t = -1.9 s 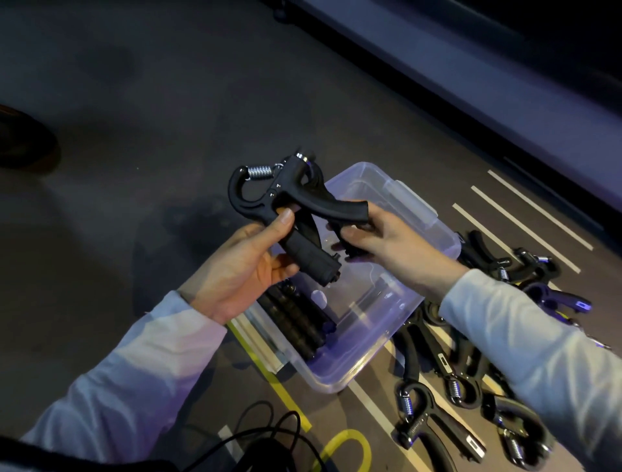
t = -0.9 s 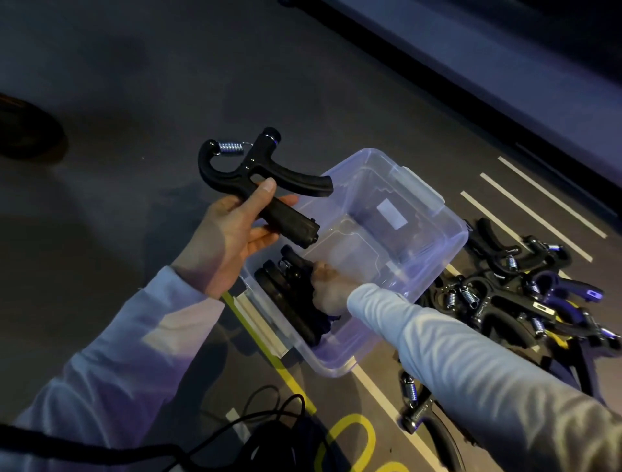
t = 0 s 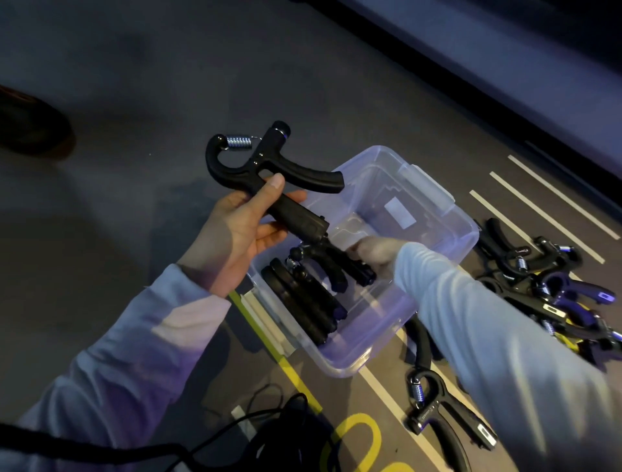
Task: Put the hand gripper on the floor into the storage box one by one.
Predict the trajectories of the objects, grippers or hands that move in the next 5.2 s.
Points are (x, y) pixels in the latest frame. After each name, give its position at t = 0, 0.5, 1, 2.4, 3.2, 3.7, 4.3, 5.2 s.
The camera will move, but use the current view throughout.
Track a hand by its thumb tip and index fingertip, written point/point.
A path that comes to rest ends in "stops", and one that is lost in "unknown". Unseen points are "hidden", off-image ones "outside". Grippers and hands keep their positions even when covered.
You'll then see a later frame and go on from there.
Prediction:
black hand gripper: (332, 261) (325, 282) (328, 283) (327, 292) stops
black hand gripper: (266, 173) (272, 180) (281, 187) (336, 249) (329, 276) (333, 279) stops
black hand gripper: hidden hidden hidden hidden hidden hidden outside (575, 417)
left hand: (280, 174)/(292, 176) (285, 182)/(299, 180) (294, 188)/(302, 189) (312, 274)/(314, 263) (316, 273)/(316, 258) (343, 272)/(338, 245) (587, 386)/(549, 315) (577, 421)/(584, 373)
right hand: (350, 258)/(341, 269) (326, 270)/(318, 272) (330, 276)/(324, 273) (351, 265)/(354, 246) (337, 279)/(333, 271) (348, 260)/(349, 244) (621, 360)/(618, 315) (577, 439)/(566, 404)

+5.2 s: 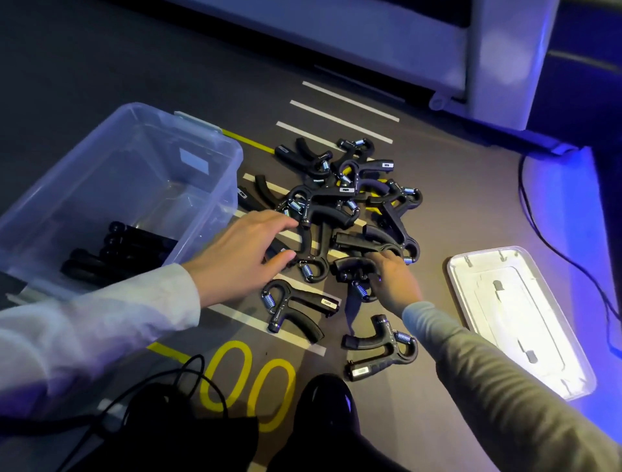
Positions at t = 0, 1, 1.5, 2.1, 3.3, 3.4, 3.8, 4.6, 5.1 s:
black hand gripper: (366, 255) (353, 243) (207, 179) (64, 132) (142, 230) (142, 232) (153, 231) stops
left hand: (296, 247)/(301, 214) (274, 237)/(281, 211) (190, 174)/(202, 190) (55, 147)/(86, 160) (134, 251)/(136, 257) (134, 269)/(141, 274) (135, 260)/(158, 257) (258, 264)/(263, 214) (281, 272)/(283, 236)
right hand: (373, 270)/(365, 251) (357, 267)/(343, 245) (215, 203)/(178, 207) (108, 171)/(99, 175) (152, 236)/(152, 241) (139, 236)/(147, 240) (135, 216)/(152, 212) (347, 230)/(351, 215) (376, 266)/(382, 255)

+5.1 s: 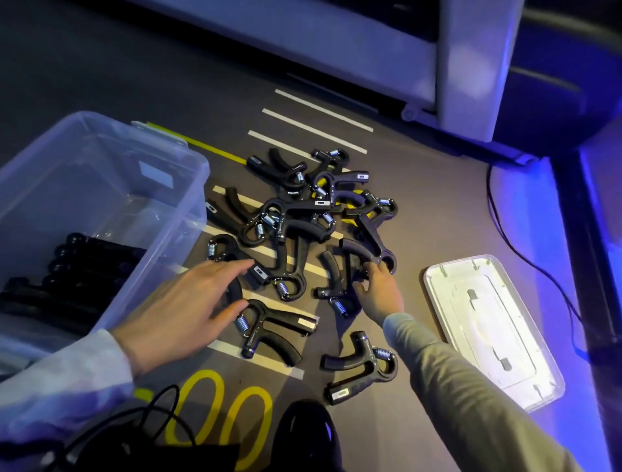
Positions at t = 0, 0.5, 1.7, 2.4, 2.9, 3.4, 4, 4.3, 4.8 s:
black hand gripper: (369, 248) (364, 246) (170, 139) outside (74, 198) (100, 241) (106, 240) stops
left hand: (251, 301)/(254, 259) (236, 308)/(241, 267) (28, 70)/(148, 137) outside (76, 283)/(79, 252) (83, 294)/(80, 262) (87, 291)/(77, 248) (74, 261)/(40, 205) (202, 270)/(199, 216)
right hand: (354, 282)/(360, 270) (368, 260)/(369, 249) (223, 162)/(188, 154) (30, 166)/(40, 183) (122, 194)/(115, 185) (128, 233)/(130, 226) (110, 246)/(119, 238) (84, 200)/(85, 185) (299, 200)/(284, 179)

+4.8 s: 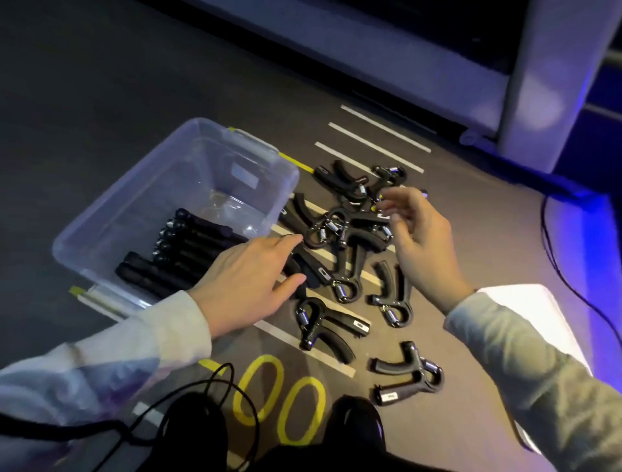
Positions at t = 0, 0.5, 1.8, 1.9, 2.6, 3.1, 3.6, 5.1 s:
black hand gripper: (392, 297) (392, 297) (395, 295) (394, 286) (281, 156) (196, 152) (164, 167) (217, 221)
left hand: (314, 266)/(311, 220) (390, 292)/(378, 226) (346, 303)/(347, 260) (344, 300)/(348, 258) (261, 162)/(260, 116) (198, 177)/(194, 165) (182, 177)/(174, 183) (203, 307)/(191, 280)
right hand: (395, 216)/(383, 195) (462, 276)/(455, 239) (395, 299)/(392, 281) (395, 294)/(393, 275) (274, 167)/(250, 134) (211, 116)/(183, 134) (185, 200)/(177, 153) (200, 214)/(201, 216)

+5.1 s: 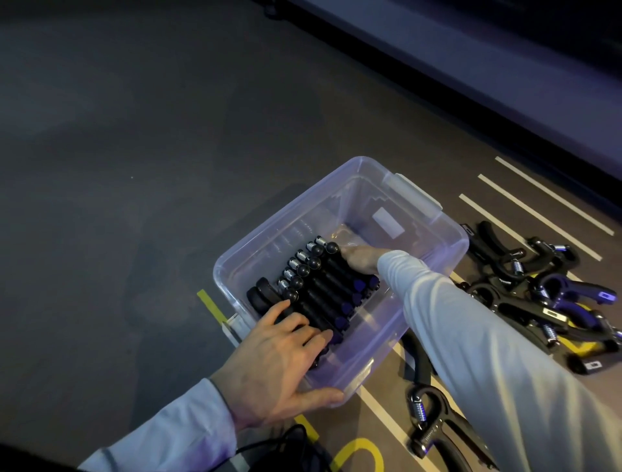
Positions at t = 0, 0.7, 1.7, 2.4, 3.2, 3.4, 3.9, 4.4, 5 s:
black hand gripper: (442, 423) (442, 423) (442, 423) (445, 432) (471, 277) (405, 221) (366, 232) (358, 247) (355, 250)
left hand: (344, 388)/(322, 336) (356, 374)/(329, 319) (489, 434)/(464, 347) (406, 406)/(427, 346) (384, 380)/(357, 311) (364, 370)/(336, 301) (337, 401)/(313, 319) (332, 379)/(310, 317) (330, 373)/(308, 317)
right hand: (332, 253)/(328, 252) (347, 238)/(358, 208) (594, 417)/outside (486, 448)/(485, 415) (501, 306)/(498, 287) (431, 240)/(429, 229) (390, 243)/(391, 240) (386, 258)/(384, 259) (377, 250)/(369, 248)

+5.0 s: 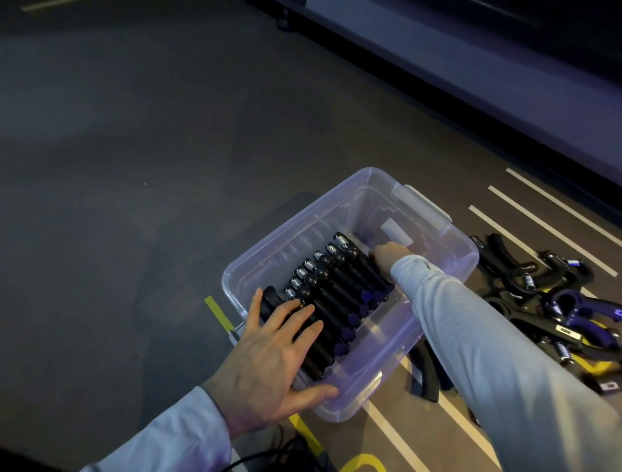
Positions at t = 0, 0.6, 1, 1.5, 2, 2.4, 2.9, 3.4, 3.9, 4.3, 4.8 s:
black hand gripper: outside outside outside outside outside outside (590, 347) (421, 239) (380, 249) (365, 249) (375, 254)
left hand: (335, 386)/(314, 328) (333, 377)/(308, 326) (412, 363)/(367, 292) outside/(500, 374) outside/(565, 413) (508, 456)/(480, 365) (415, 424)/(362, 333) (352, 401)/(309, 352) (348, 401)/(311, 362) stops
right hand: (385, 260)/(376, 258) (387, 261)/(365, 246) (406, 253)/(414, 203) outside outside outside outside/(598, 339) (439, 249)/(418, 248) (391, 245)/(372, 245) (385, 253)/(364, 251) (384, 263)/(384, 245)

